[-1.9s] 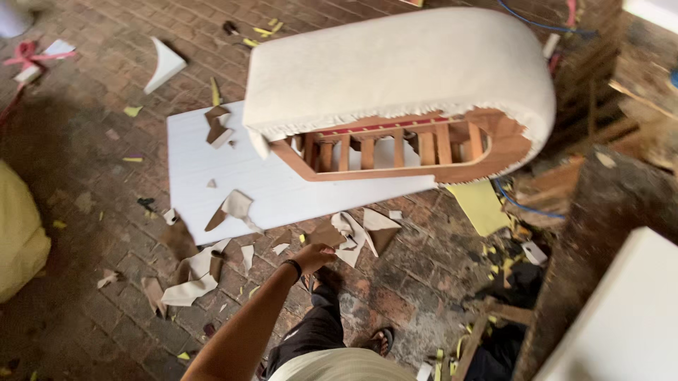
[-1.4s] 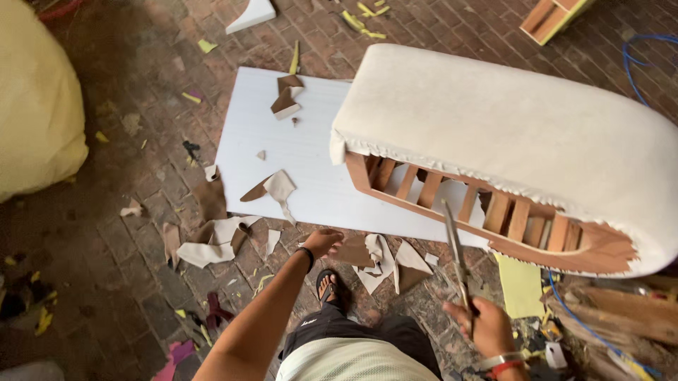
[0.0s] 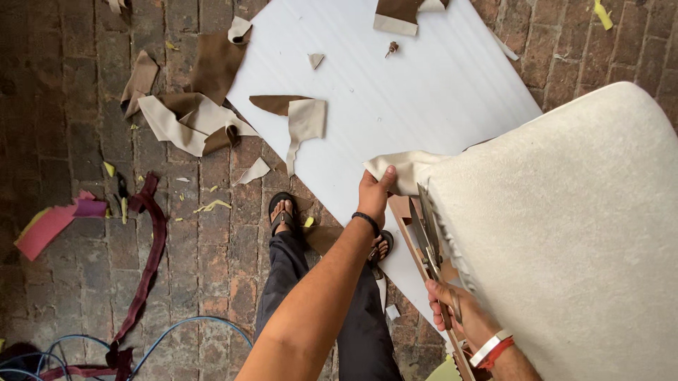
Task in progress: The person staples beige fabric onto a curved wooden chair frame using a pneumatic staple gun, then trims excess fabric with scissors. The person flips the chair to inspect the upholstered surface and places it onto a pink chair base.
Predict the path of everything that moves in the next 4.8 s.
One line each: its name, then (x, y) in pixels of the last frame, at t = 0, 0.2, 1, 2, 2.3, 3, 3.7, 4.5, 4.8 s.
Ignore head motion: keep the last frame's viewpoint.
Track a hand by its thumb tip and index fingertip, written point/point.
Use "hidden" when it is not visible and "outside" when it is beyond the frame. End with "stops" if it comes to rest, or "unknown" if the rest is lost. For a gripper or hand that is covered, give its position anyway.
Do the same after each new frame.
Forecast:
large metal scissors: (433, 257) (435, 256) (417, 237) (423, 212) (421, 208) (413, 220) (407, 206) (405, 225) (435, 274)
small beige and brown fabric offcut: hidden hidden hidden hidden hidden hidden (384, 180) (341, 173) (336, 142)
left hand: (396, 173)/(392, 167) (410, 202)/(408, 185) (402, 191)/(401, 187) (407, 184)/(402, 194) (406, 188)/(402, 197) (403, 194)/(398, 200) (380, 199)/(382, 198) (370, 185)/(360, 183) (415, 195)/(407, 185)
right hand: (434, 280)/(433, 305) (428, 292)/(429, 302) (401, 273)/(414, 268) (410, 244)/(418, 259) (411, 236)/(407, 248) (393, 248)/(404, 269) (385, 226)/(385, 244) (393, 253)/(394, 272) (429, 306)/(429, 324)

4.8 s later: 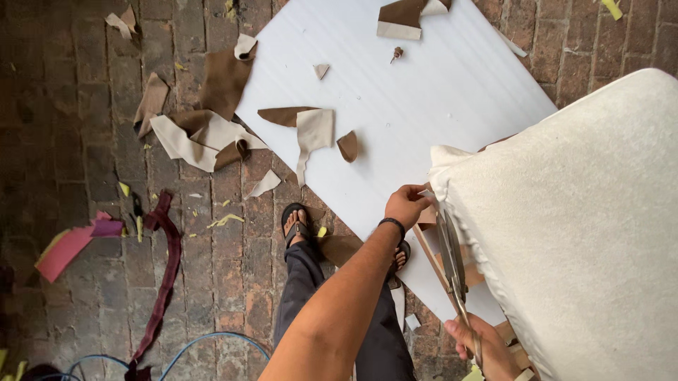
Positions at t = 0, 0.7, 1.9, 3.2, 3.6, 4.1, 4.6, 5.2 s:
large metal scissors: (456, 280) (440, 245) (425, 236) (428, 220) (415, 228) (399, 217) (359, 256) (403, 232)
left hand: (430, 200)/(420, 189) (424, 194)/(422, 195) (383, 209)/(383, 209) (417, 183)/(415, 189) (403, 187)/(397, 192) (392, 170)/(385, 173) (441, 200)/(427, 199) (429, 208)/(422, 208)
right hand: (452, 315)/(453, 335) (425, 276)/(442, 284) (419, 276)/(433, 286) (409, 249)/(414, 271) (386, 254)/(386, 274) (366, 226)/(360, 246) (322, 260)/(317, 273) (368, 223)/(352, 241)

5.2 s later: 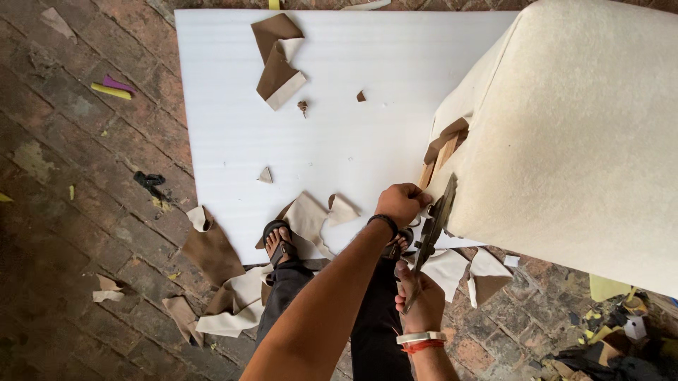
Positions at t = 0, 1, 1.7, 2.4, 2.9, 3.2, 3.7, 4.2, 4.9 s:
large metal scissors: (430, 238) (441, 175) (401, 248) (518, 343) (583, 327) (552, 335) (503, 330) (501, 314) (517, 319)
beige fabric trimming: hidden (391, 208) (351, 228) hidden hidden hidden hidden hidden hidden
left hand: (429, 197)/(423, 199) (385, 211)/(386, 209) (347, 209)/(352, 202) (488, 354)/(488, 335) (540, 335)/(534, 309) outside/(545, 337) (489, 352)/(497, 348) (481, 346)/(482, 342) (493, 364)/(497, 354)
right hand: (401, 260)/(403, 281) (413, 177)/(417, 196) (390, 279)/(391, 305) outside outside outside outside outside outside

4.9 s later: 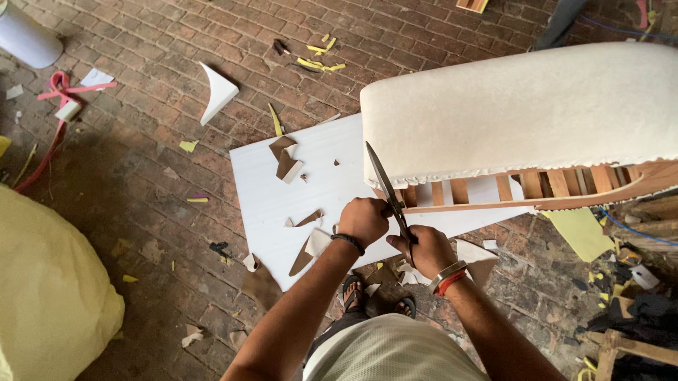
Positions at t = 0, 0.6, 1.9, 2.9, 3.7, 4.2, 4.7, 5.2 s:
beige upholstered wooden chair frame: (521, 127) (521, 127) (521, 127) (536, 123) (528, 102) (500, 63) outside (362, 19)
large metal scissors: (392, 199) (616, 247) outside stops
left hand: (382, 215)/(387, 215) (514, 265)/(513, 256) (662, 323)/(649, 309) (552, 139)/(532, 111) (489, 117)/(478, 93) (369, 93)/(364, 87) (393, 5)/outside (259, 72)/(236, 49)
right hand: (388, 240)/(408, 251) (573, 263)/(568, 286) outside (659, 176)/(610, 177) (639, 167)/(602, 164) (529, 90)/(504, 100) (412, 63)/(408, 70) (295, 127)/(295, 136)

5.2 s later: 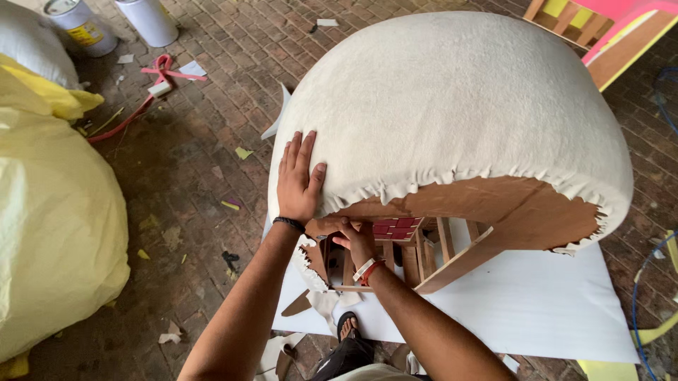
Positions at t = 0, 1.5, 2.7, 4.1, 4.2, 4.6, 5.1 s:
beige upholstered wooden chair frame: (445, 148) (419, 203) stops
blue pneumatic staple gun: hidden outside (545, 333) (513, 321) (498, 329) (403, 308) (375, 293)
left hand: (326, 163)/(313, 133) outside outside/(435, 375) outside/(432, 364) (428, 377)/(419, 353) (321, 290)/(318, 271) (309, 267)/(301, 217)
right hand: (342, 209)/(339, 213) outside (549, 320)/(542, 315) (502, 323)/(499, 301) (485, 335)/(481, 310) (388, 326)/(398, 323) (363, 303)/(371, 302)

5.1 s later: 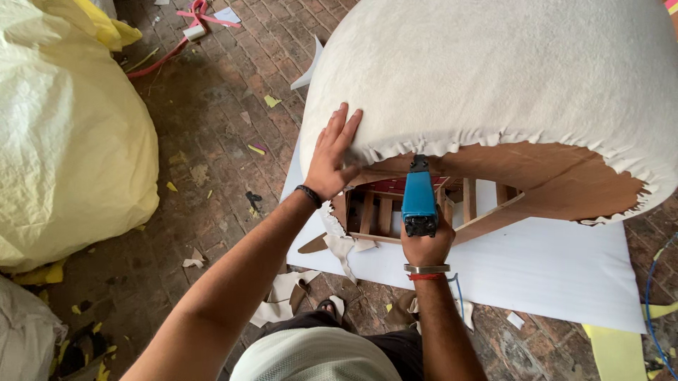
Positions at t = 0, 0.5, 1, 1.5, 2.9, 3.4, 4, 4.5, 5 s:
blue pneumatic staple gun: (420, 201) (383, 205) (383, 213) (378, 203) (354, 207) (363, 202) (339, 216) (344, 220) (351, 215)
left hand: (357, 170)/(359, 112) (380, 158)/(364, 116) (377, 162)/(368, 118) (374, 159)/(368, 118) (357, 174)/(349, 107) (325, 154)/(336, 104) (317, 175)/(322, 135) (305, 188)/(325, 150) (312, 193)/(326, 149)
right hand: (406, 211)/(414, 210) (377, 214)/(394, 190) (372, 223)/(391, 197) (370, 215)/(389, 193) (346, 221)/(364, 197) (360, 215)/(372, 194) (331, 231)/(347, 203) (333, 231)/(353, 213) (339, 230)/(360, 207)

